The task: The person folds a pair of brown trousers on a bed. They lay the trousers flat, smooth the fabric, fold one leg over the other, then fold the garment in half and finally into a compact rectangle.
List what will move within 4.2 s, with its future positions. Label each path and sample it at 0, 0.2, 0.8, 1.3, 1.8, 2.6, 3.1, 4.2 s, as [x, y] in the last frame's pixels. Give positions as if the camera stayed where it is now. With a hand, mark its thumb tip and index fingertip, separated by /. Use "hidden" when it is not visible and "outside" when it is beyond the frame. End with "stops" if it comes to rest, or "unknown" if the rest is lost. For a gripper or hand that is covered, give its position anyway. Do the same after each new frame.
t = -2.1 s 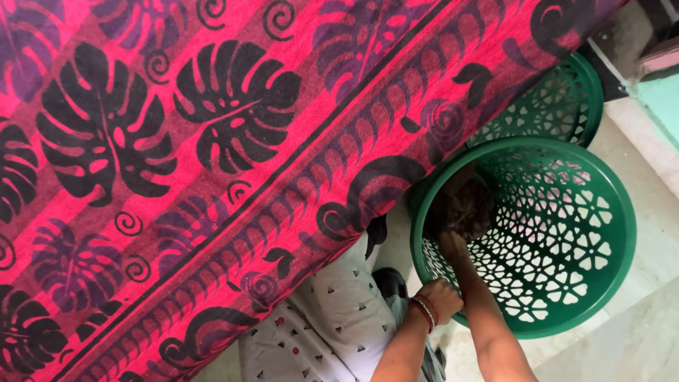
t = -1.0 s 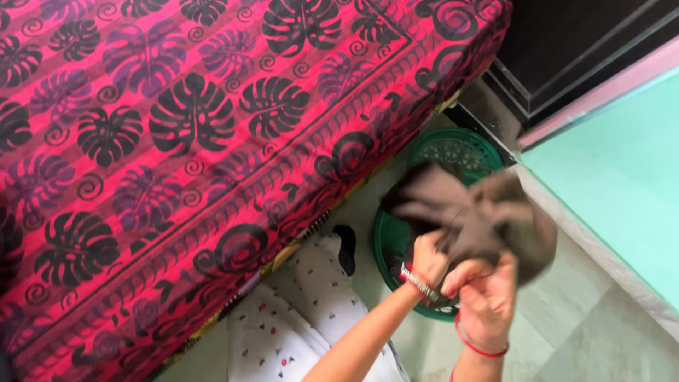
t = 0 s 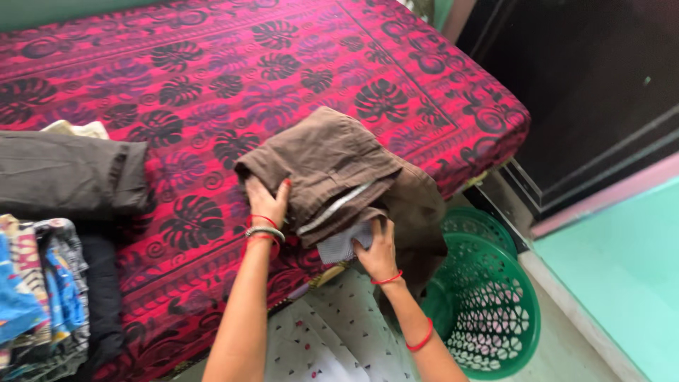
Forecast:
brown trousers: [348, 191] [347, 190] [350, 182] [338, 174] [314, 168] [316, 187] [298, 212] [277, 219]
left hand: [286, 184]/[249, 176] [279, 202]/[265, 190] [275, 208]/[253, 182] [290, 203]/[246, 179] [278, 197]/[244, 184] [222, 209]/[217, 203] [239, 241]/[191, 217] [168, 284]/[173, 278]
right hand: [357, 240]/[372, 215] [359, 225]/[379, 207] [284, 181]/[297, 146] [269, 144]/[274, 117] [289, 166]/[285, 157] [311, 265]/[282, 257] [290, 330]/[263, 323] [409, 149]/[418, 145]

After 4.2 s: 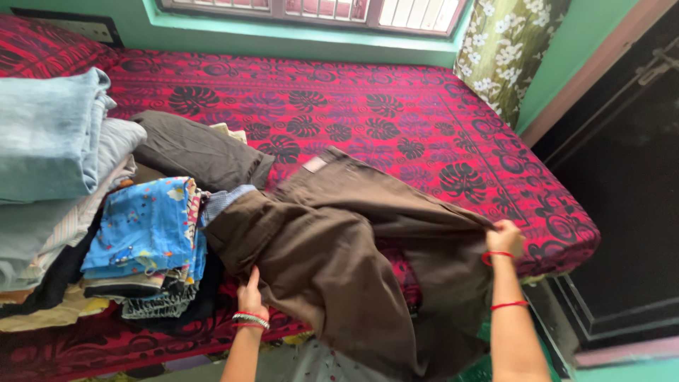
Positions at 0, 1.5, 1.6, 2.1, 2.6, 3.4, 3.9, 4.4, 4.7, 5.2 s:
brown trousers: [355, 244] [351, 233] [352, 231] [371, 186] [352, 133] [348, 178] [343, 187] [337, 189] [345, 189] [350, 194]
left hand: [255, 265]/[256, 261] [283, 248]/[289, 248] [312, 258]/[319, 260] [297, 149]/[310, 154] [284, 83]/[266, 91] [312, 252]/[297, 238] [278, 263]/[258, 264] [280, 270]/[258, 264] [278, 271]/[259, 264] [283, 273]/[262, 260]
right hand: [486, 224]/[494, 224] [399, 210]/[405, 208] [396, 227]/[402, 219] [416, 170]/[408, 164] [397, 77]/[413, 57] [447, 222]/[459, 207] [453, 236]/[469, 234] [491, 224]/[503, 222] [379, 244]/[379, 245] [377, 250]/[382, 259]

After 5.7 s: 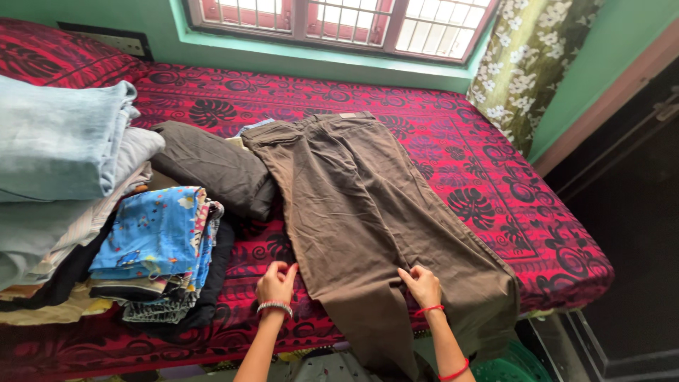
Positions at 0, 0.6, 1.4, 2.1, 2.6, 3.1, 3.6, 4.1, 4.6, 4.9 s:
brown trousers: [366, 214] [377, 221] [380, 213] [383, 205] [384, 206] [378, 208] [377, 200] [375, 199] [371, 190] [367, 190]
left hand: [297, 265]/[286, 268] [317, 265]/[311, 281] [315, 254]/[307, 260] [404, 258]/[395, 236] [416, 270]/[399, 238] [415, 259]/[393, 228] [413, 233]/[390, 209] [404, 207]/[378, 188] [407, 199]/[384, 183] [407, 198]/[386, 184]
right hand: [402, 271]/[411, 279] [436, 278]/[443, 286] [488, 319]/[463, 308] [512, 274]/[528, 269] [496, 251]/[500, 257] [511, 242]/[515, 244] [441, 189]/[444, 183] [440, 179]/[448, 181] [413, 173]/[414, 167] [406, 156]/[418, 155]

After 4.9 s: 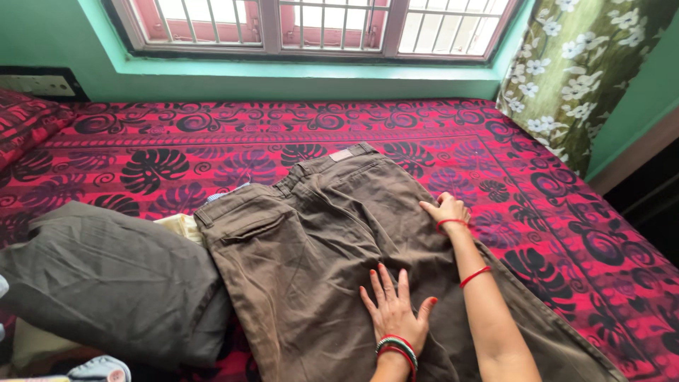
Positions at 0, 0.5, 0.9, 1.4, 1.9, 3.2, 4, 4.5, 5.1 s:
brown trousers: [371, 265] [372, 257] [373, 255] [379, 255] [378, 260] [383, 264] [385, 261] [387, 262] [378, 266]
left hand: [434, 297]/[399, 269] [425, 298]/[402, 278] [384, 277]/[355, 260] [384, 302]/[356, 260] [363, 287]/[361, 284] [340, 263]/[290, 260] [314, 272]/[286, 262] [267, 298]/[252, 298] [238, 298]/[213, 291]
right hand: [421, 204]/[439, 201] [447, 183]/[457, 183] [448, 224]/[466, 216] [460, 197]/[476, 187] [431, 308]/[417, 277] [419, 255]/[414, 245] [365, 200]/[362, 187] [291, 257]/[285, 229] [341, 221]/[340, 198]

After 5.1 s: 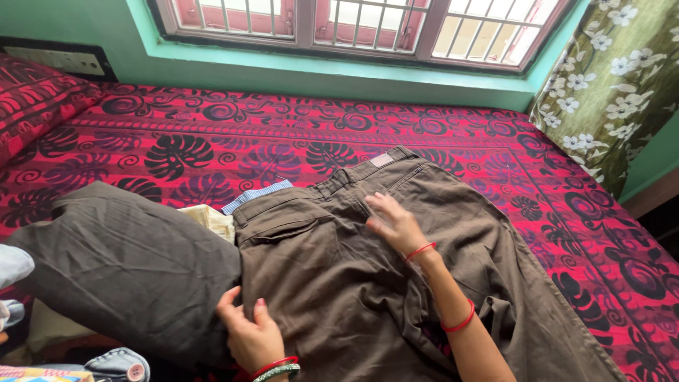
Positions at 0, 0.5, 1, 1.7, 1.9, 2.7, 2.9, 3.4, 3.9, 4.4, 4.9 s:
brown trousers: [408, 278] [409, 280] [412, 290] [434, 324] [431, 336] [445, 367] [444, 364] [444, 361] [445, 352] [460, 378] [460, 371]
left hand: [261, 299]/[236, 290] [262, 300]/[263, 294] [384, 304]/[365, 272] outside outside outside outside outside outside outside outside
right hand: [369, 226]/[369, 202] [405, 218]/[413, 198] [418, 253]/[422, 232] [445, 352]/[446, 341] [452, 378]/[466, 342] outside outside outside outside outside outside

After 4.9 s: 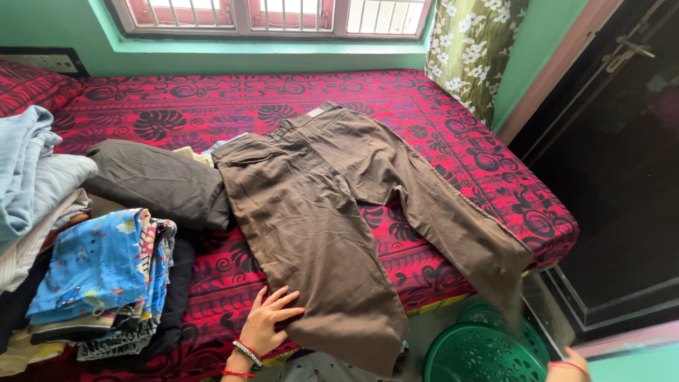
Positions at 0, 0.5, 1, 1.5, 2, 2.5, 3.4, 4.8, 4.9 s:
left hand: [283, 331]/[302, 310] [286, 330]/[303, 309] [279, 331]/[302, 312] [281, 326]/[301, 314] [283, 330]/[301, 312] [279, 331]/[299, 314] [278, 329]/[299, 314] [252, 253]/[250, 243] [253, 236]/[251, 228]
right hand: [571, 331]/[568, 330] [449, 246]/[437, 247] [512, 266]/[504, 268] [520, 254]/[538, 245] [552, 228]/[587, 215] [454, 245]/[459, 232] [413, 226]/[411, 214] [363, 323]/[358, 315] [369, 318]/[358, 310]

